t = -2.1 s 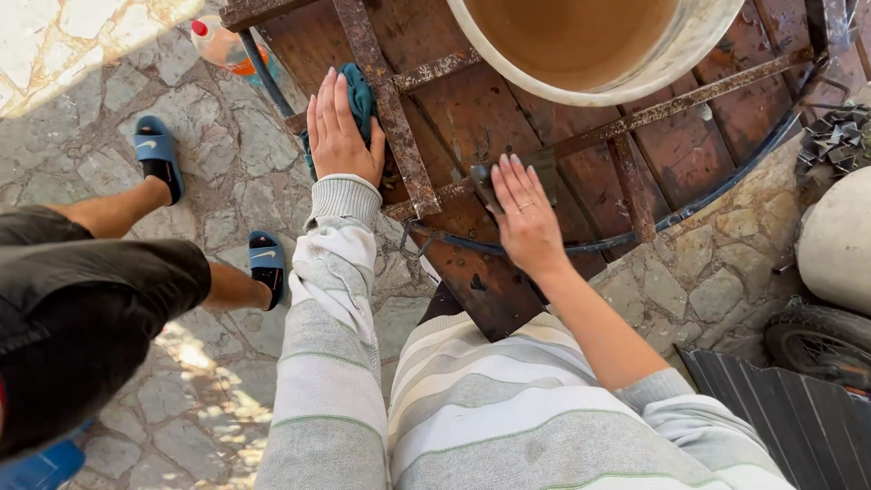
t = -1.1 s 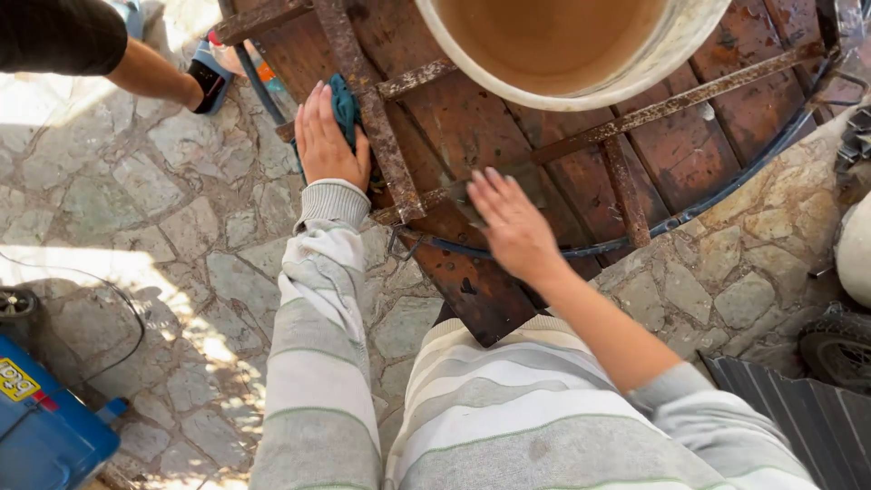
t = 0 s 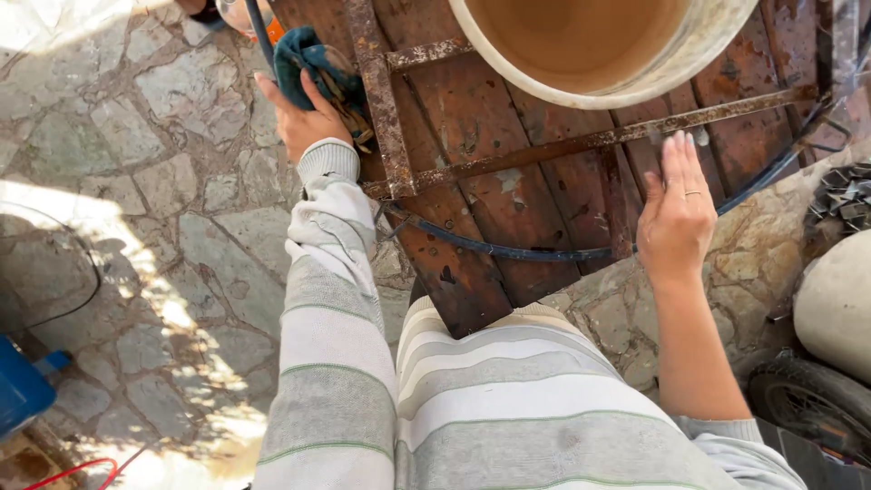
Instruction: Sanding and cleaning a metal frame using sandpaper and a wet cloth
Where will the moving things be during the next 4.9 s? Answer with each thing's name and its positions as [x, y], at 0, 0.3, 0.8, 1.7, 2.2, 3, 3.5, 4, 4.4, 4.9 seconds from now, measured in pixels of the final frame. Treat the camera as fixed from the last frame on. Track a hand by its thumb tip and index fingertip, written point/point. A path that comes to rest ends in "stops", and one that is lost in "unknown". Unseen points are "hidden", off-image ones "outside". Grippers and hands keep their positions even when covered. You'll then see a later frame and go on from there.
dark sandpaper sheet: [672, 140] [587, 146] [615, 142] [529, 152] [565, 143] [476, 166] [525, 159] [497, 145] [494, 159] [555, 145]
left hand: [304, 78]/[254, 74] [304, 78]/[258, 72] [301, 78]/[262, 75] [300, 71]/[267, 72] stops
right hand: [653, 172]/[671, 140] [557, 170]/[577, 138] [589, 158]/[602, 133] [496, 177]/[499, 145] [528, 162]/[537, 132] [441, 184]/[445, 155] [497, 187]/[503, 154] [461, 167]/[462, 138] [464, 187]/[463, 155] [537, 173]/[546, 143]

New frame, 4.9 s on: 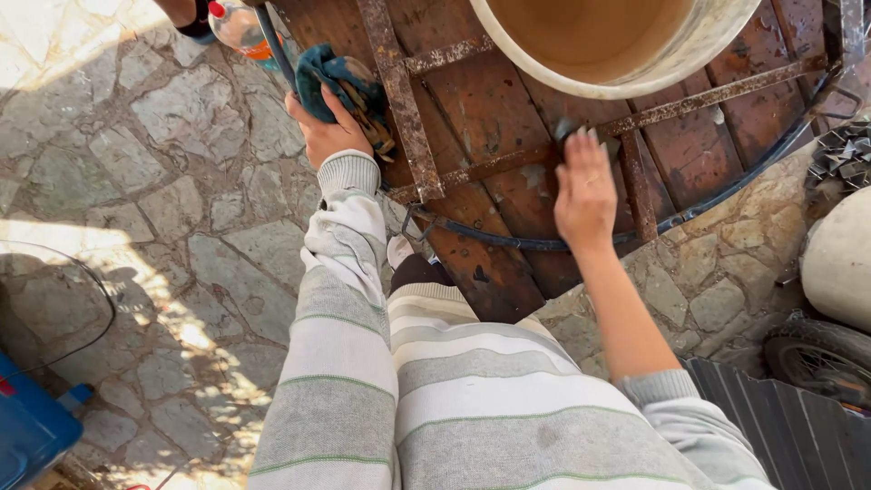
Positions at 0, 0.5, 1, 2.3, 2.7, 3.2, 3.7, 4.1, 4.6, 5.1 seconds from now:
dark sandpaper sheet: [580, 139] [569, 134] [567, 128] [617, 118] [601, 114] [558, 135] [601, 115] [586, 115] [528, 141] [606, 120]
right hand: [562, 167]/[571, 137] [532, 156]/[563, 115] [559, 193]/[554, 131] [577, 126]/[618, 103] [559, 117]/[604, 93] [505, 171]/[541, 130] [560, 125]/[606, 102] [539, 119]/[582, 90] [476, 173]/[505, 131] [570, 145]/[590, 113]

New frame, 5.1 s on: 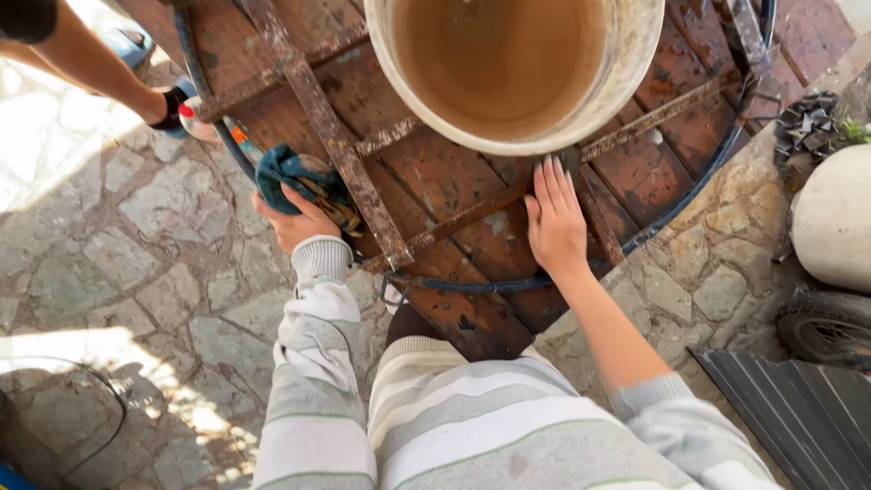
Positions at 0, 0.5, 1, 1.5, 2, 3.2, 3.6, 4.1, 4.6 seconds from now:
dark sandpaper sheet: [551, 171] [495, 193] [534, 182] [454, 218] [477, 220] [430, 214] [446, 224] [529, 174] [498, 175]
right hand: [525, 199]/[536, 168] [470, 239]/[474, 199] [511, 225]/[517, 187] [441, 257]/[434, 223] [466, 267]/[462, 228] [417, 279]/[414, 225] [433, 289]/[432, 235] [502, 229]/[510, 177] [463, 227]/[480, 176]

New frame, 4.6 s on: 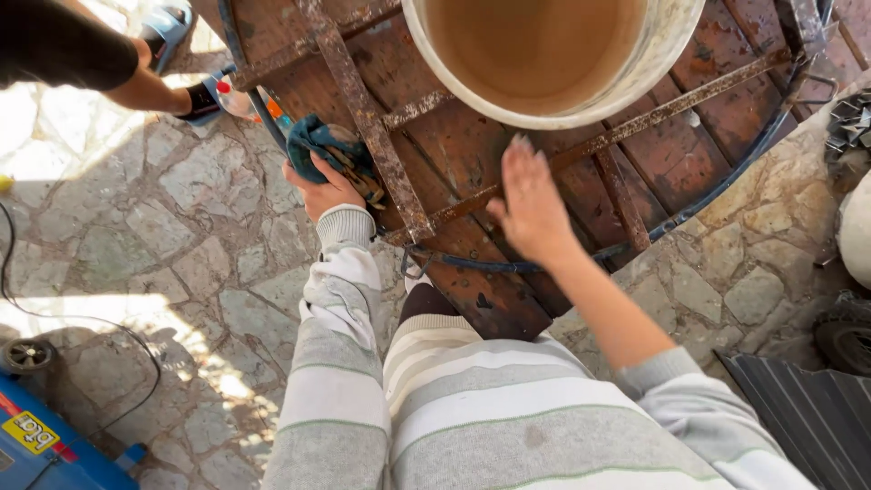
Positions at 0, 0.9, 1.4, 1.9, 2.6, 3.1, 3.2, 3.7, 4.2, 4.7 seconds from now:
dark sandpaper sheet: [524, 152] [590, 153] [521, 164] [582, 160] [537, 181] [508, 153] [477, 191] [514, 192] [474, 189] [515, 202]
right hand: [485, 204]/[505, 154] [548, 184]/[580, 149] [481, 207]/[504, 163] [546, 201]/[568, 159] [504, 226]/[519, 179] [478, 190]/[494, 145] [453, 240]/[456, 194] [487, 239]/[493, 194] [449, 232]/[452, 184] [486, 251]/[497, 203]

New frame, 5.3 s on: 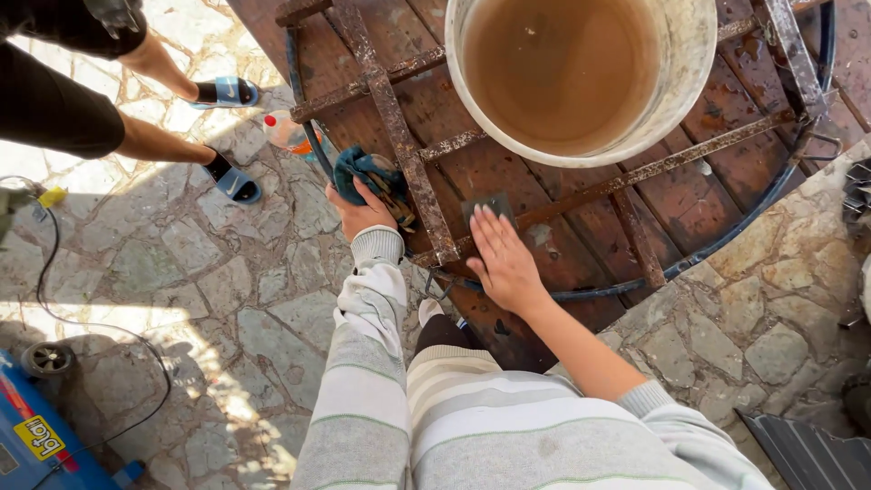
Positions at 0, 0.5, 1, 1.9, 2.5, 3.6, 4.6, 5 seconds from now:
dark sandpaper sheet: [489, 218] [543, 216] [501, 202] [584, 207] [534, 201] [539, 201] [627, 180] [731, 155]
stained teal cloth: [370, 181] [373, 183] [370, 182] [375, 185] [374, 179] [380, 186] [369, 201] [341, 228]
left hand: [355, 183]/[330, 188] [358, 183]/[334, 188] [354, 183]/[331, 188] [357, 187]/[332, 191] [359, 179]/[331, 183] [359, 186]/[327, 174] [339, 195]/[329, 183] [309, 214]/[306, 239]
right hand: [464, 261]/[469, 218] [516, 261]/[522, 217] [477, 244]/[485, 197] [549, 242]/[572, 202] [502, 235]/[517, 196] [490, 227]/[522, 197] [585, 196]/[612, 167] [805, 164]/[769, 129]

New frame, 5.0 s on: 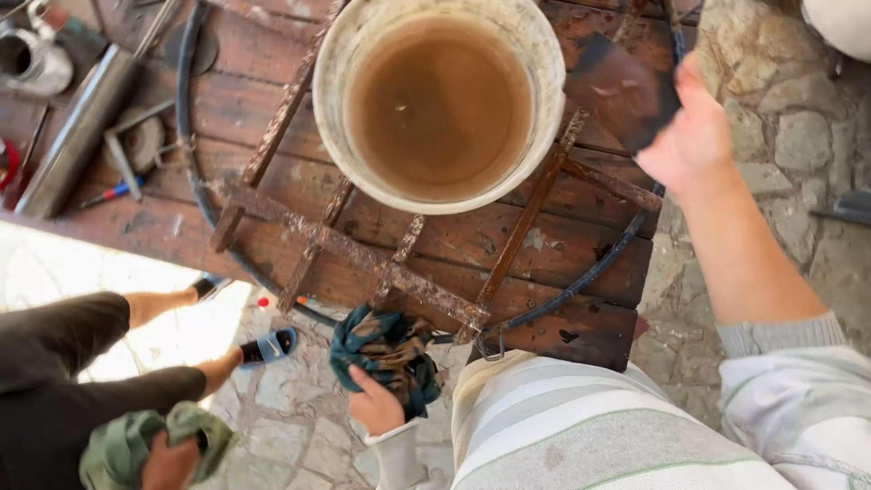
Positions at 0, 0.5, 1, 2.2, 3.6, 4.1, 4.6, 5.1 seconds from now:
dark sandpaper sheet: [623, 93] [466, 78] hidden [468, 93] [505, 218] [526, 220] [505, 232] [486, 244]
stained teal cloth: [385, 357] [431, 352] [549, 197] [523, 230] [346, 304] stops
left hand: [354, 369]/[366, 386] [481, 385]/[451, 388] [589, 186]/[598, 139] [556, 219]/[543, 189] [354, 292]/[339, 297] [360, 277]/[343, 286] [358, 279]/[343, 288] [355, 283]/[345, 293]
right hand: [683, 61]/[634, 55] [458, 106]/[461, 80] [456, 111]/[457, 90] [459, 116]/[457, 93] [507, 263]/[494, 223] [527, 257]/[519, 222] [526, 193]/[537, 154] [488, 288]/[476, 247]

